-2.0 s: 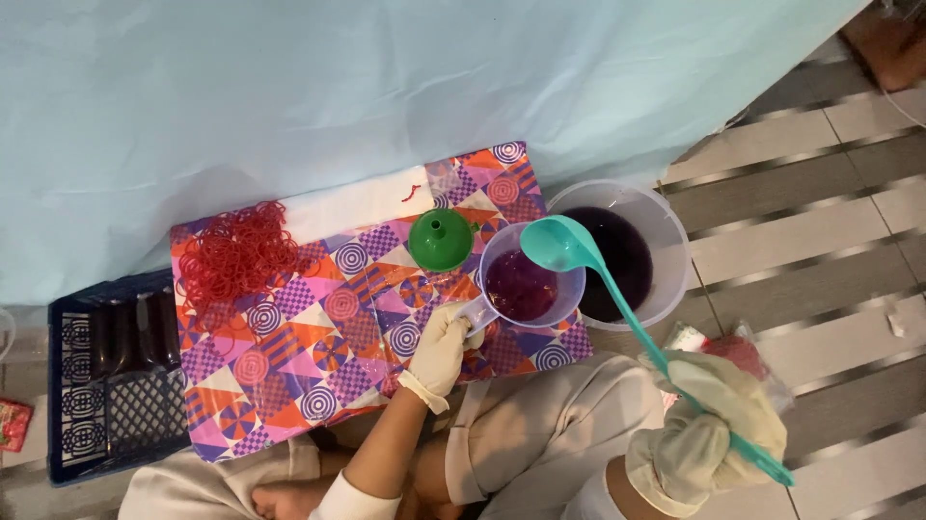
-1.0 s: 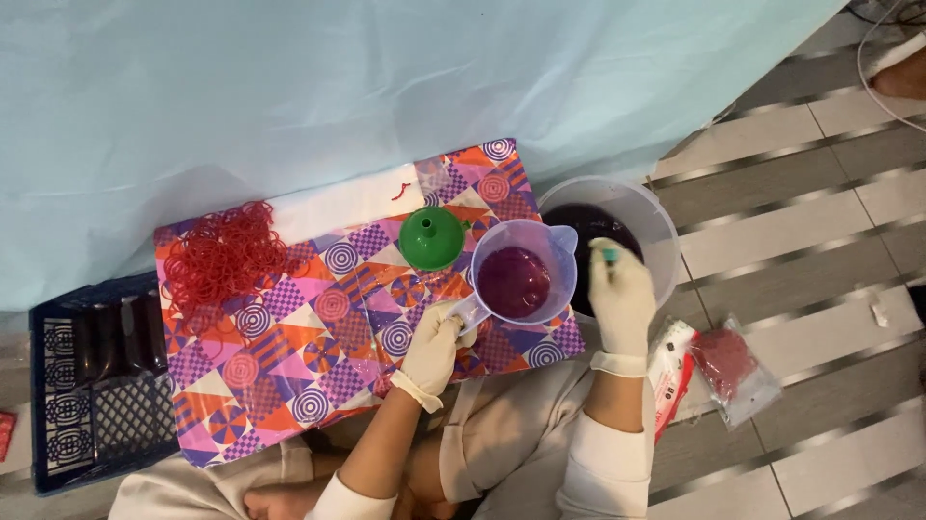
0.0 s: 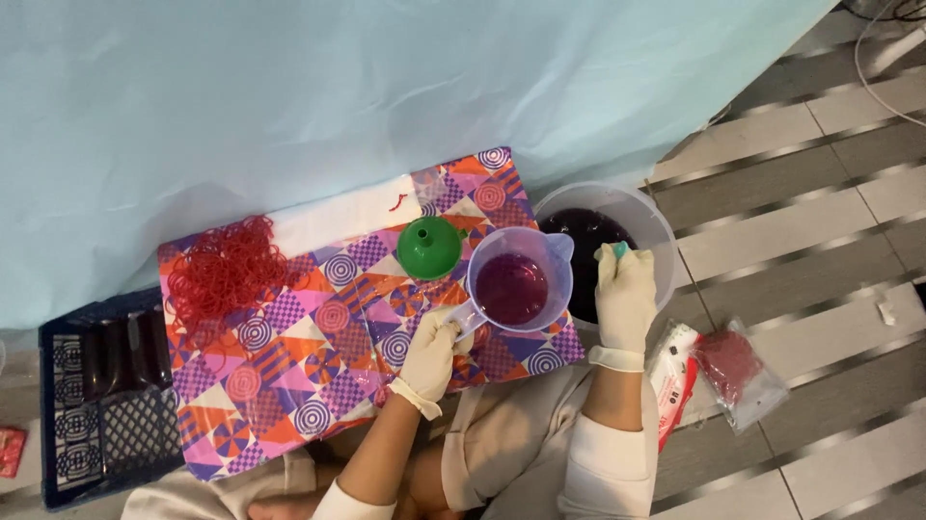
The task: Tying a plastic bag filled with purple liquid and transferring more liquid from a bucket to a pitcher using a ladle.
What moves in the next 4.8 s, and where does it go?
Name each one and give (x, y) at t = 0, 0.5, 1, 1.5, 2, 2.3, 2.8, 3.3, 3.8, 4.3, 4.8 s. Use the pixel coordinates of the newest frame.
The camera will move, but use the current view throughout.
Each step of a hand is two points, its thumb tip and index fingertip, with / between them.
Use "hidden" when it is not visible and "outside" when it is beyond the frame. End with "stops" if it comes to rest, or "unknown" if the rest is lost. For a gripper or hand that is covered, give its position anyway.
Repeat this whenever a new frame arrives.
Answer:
teal plastic ladle: (616, 256) (598, 261) (594, 254) (602, 265) (595, 263) (590, 270) (584, 274) (586, 278) (586, 283) (600, 298) (616, 279)
left hand: (456, 324)/(460, 326) (456, 325)/(470, 326) (453, 325)/(475, 316) (454, 324)/(467, 339) (457, 324)/(465, 335) (456, 329)/(468, 334) (450, 333)/(461, 349) (447, 318)/(456, 332) (445, 317)/(451, 327) (443, 313)/(449, 320) (446, 321)/(452, 331)
right hand: (608, 250)/(598, 259) (587, 256)/(580, 254) (587, 254)/(577, 264) (595, 260)/(589, 256) (584, 255)/(569, 261) (567, 256)/(566, 262) (563, 281)/(570, 298) (571, 277)/(574, 299) (574, 271)/(578, 292) (581, 291)/(580, 325) (603, 266)/(610, 305)

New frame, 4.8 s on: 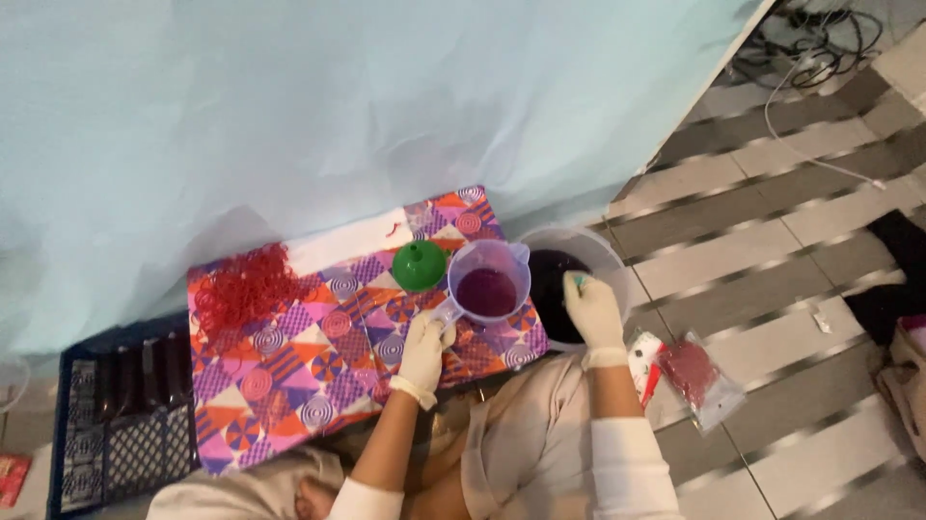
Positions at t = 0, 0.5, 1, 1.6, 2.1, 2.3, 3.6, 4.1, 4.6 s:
teal plastic ladle: (579, 285) (555, 289) (571, 288) (569, 286) (562, 293) (557, 298) (583, 286) (563, 291) (562, 293)
left hand: (439, 323)/(445, 330) (437, 324)/(440, 334) (440, 326)/(446, 342) (443, 328)/(448, 341) (442, 326)/(448, 335) (442, 324)/(447, 333) (443, 328)/(452, 344) stops
right hand: (566, 274)/(576, 307) (551, 280)/(553, 307) (561, 279)/(570, 309) (564, 284)/(565, 313) (551, 290)/(543, 285) (543, 286)/(535, 294) (571, 281)/(568, 279) (558, 288)/(551, 301) (556, 293)/(546, 290)

